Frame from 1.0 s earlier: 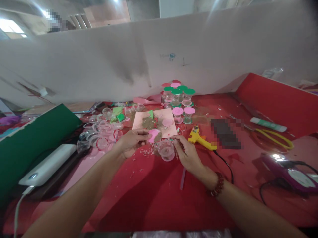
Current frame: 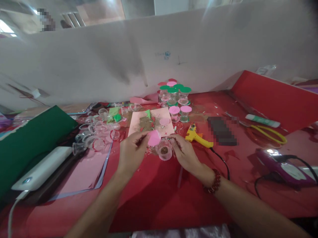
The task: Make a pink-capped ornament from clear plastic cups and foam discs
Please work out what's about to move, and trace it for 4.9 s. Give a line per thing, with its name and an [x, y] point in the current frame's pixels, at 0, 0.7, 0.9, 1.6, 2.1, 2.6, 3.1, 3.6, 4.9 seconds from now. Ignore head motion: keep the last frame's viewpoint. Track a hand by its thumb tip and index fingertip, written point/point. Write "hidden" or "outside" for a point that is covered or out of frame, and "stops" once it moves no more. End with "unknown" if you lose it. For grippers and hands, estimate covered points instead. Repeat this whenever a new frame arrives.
pink foam disc: [154, 138] [149, 129] [155, 128] [159, 147] stops
clear plastic cup piece: [164, 150] [157, 151] [157, 152] [157, 152] [155, 155] stops
left hand: [150, 138]/[153, 134] [147, 133]/[147, 131] [150, 131]/[152, 128] [150, 152]/[156, 149] [149, 158]/[154, 140] [158, 157]/[159, 145] [158, 157]/[158, 144] [158, 157]/[157, 148] [154, 150]/[154, 147]
right hand: [171, 140]/[166, 139] [159, 157]/[160, 140] [167, 145]/[165, 136] [167, 145]/[162, 143] [161, 157]/[158, 145] [160, 158]/[160, 148] [161, 157]/[160, 148] [161, 157]/[161, 151] [160, 156]/[161, 148]

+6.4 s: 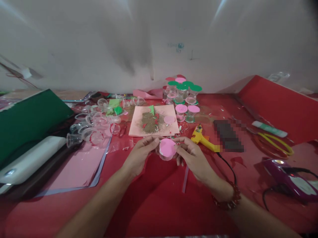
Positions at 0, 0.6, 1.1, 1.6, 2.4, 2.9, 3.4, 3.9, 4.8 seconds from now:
pink foam disc: [167, 147] [168, 147] [167, 149] [176, 141] [176, 137] stops
clear plastic cup piece: [167, 154] [168, 154] [166, 155] [162, 147] [163, 147] [164, 147] [162, 148] [160, 149] [159, 150]
yellow hot glue gun: [202, 139] [202, 139] [202, 139] [202, 139] [202, 139] [202, 139] [202, 139] [198, 136] [197, 124]
left hand: [162, 141]/[164, 141] [160, 150]/[164, 141] [169, 158]/[169, 143] [166, 153]/[166, 142] [167, 153]/[166, 142] [166, 152]/[165, 141] [164, 151]/[164, 140] [145, 135]/[148, 135] [158, 155]/[159, 139]
right hand: [174, 145]/[172, 143] [174, 146]/[173, 141] [175, 146]/[173, 141] [183, 140]/[182, 136] [178, 142]/[176, 147] [183, 139]/[179, 137] [211, 140]/[204, 136] [207, 147]/[204, 140] [187, 133]/[186, 132]

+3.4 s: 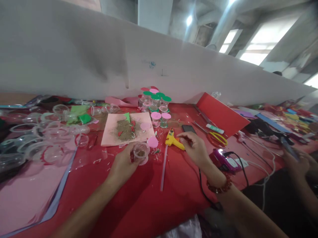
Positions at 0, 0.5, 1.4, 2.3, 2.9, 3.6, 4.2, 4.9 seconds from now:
clear plastic cup piece: [141, 153] [139, 155] [138, 155] [134, 151] [138, 151] stops
yellow hot glue gun: [173, 140] [172, 139] [169, 128] [165, 142] [164, 145] stops
left hand: [143, 157]/[142, 146] [124, 142]/[126, 143] [137, 161]/[138, 145] [138, 158]/[136, 142] [139, 156]/[140, 147] [142, 155]/[142, 148] stops
right hand: [181, 140]/[176, 138] [179, 148]/[176, 142] [162, 136]/[161, 136] [161, 151]/[159, 155] [159, 153]/[159, 160] [158, 153]/[157, 159] [157, 155]/[158, 161] [157, 154]/[160, 162]

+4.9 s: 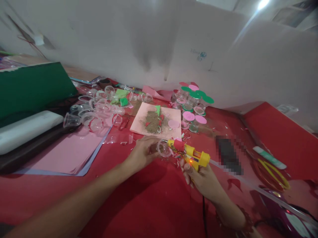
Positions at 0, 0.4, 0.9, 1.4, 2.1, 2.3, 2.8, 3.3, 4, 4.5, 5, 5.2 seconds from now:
clear plastic cup piece: [163, 148] [164, 148] [163, 147] [162, 144] [161, 144] [162, 145] [161, 144] [161, 143] [159, 141] [157, 139] [155, 137] [155, 136]
left hand: [161, 152]/[164, 147] [163, 152]/[165, 147] [162, 151]/[164, 146] [160, 150]/[162, 142] [160, 150]/[162, 141] [160, 150]/[162, 143] [159, 149]/[162, 142] [158, 148]/[160, 141] [154, 147]/[158, 140] [153, 144]/[157, 135] [153, 142]/[154, 133] [154, 141]/[154, 132]
right hand: [183, 161]/[182, 171] [185, 159]/[184, 172] [184, 161]/[186, 173] [185, 157]/[187, 170] [183, 157]/[185, 170] [183, 158]/[186, 172] [181, 159]/[187, 172] [183, 158]/[189, 173] [183, 159]/[190, 174] [182, 159]/[188, 173] [181, 160]/[188, 175] [181, 160]/[188, 176]

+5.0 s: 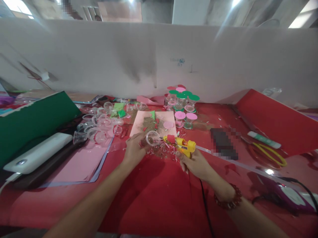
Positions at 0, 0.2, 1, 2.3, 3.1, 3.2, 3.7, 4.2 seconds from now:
yellow hot glue gun: [182, 144] [182, 144] [180, 147] [179, 150] stops
right hand: [174, 153]/[183, 166] [174, 153]/[183, 167] [172, 156]/[181, 168] [171, 159]/[180, 171] stops

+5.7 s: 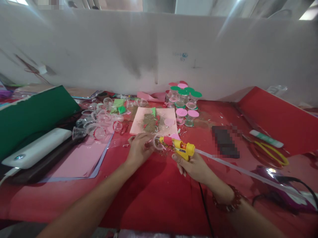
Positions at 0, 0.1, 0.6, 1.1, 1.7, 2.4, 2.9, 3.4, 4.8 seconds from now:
clear plastic cup piece: [158, 141] [158, 141] [158, 142] [158, 141] [157, 141] [153, 136] [150, 133] [152, 134] [164, 149]
yellow hot glue gun: [180, 147] [180, 147] [180, 147] [179, 147] [179, 148] [179, 148] [180, 148] hidden [205, 144]
left hand: [154, 145]/[157, 140] [154, 145]/[157, 140] [155, 145]/[157, 140] [154, 145]/[157, 140] [154, 144]/[156, 139] [152, 141]/[151, 135] [152, 140]/[149, 132] [153, 140]/[152, 133] [165, 156]/[167, 148]

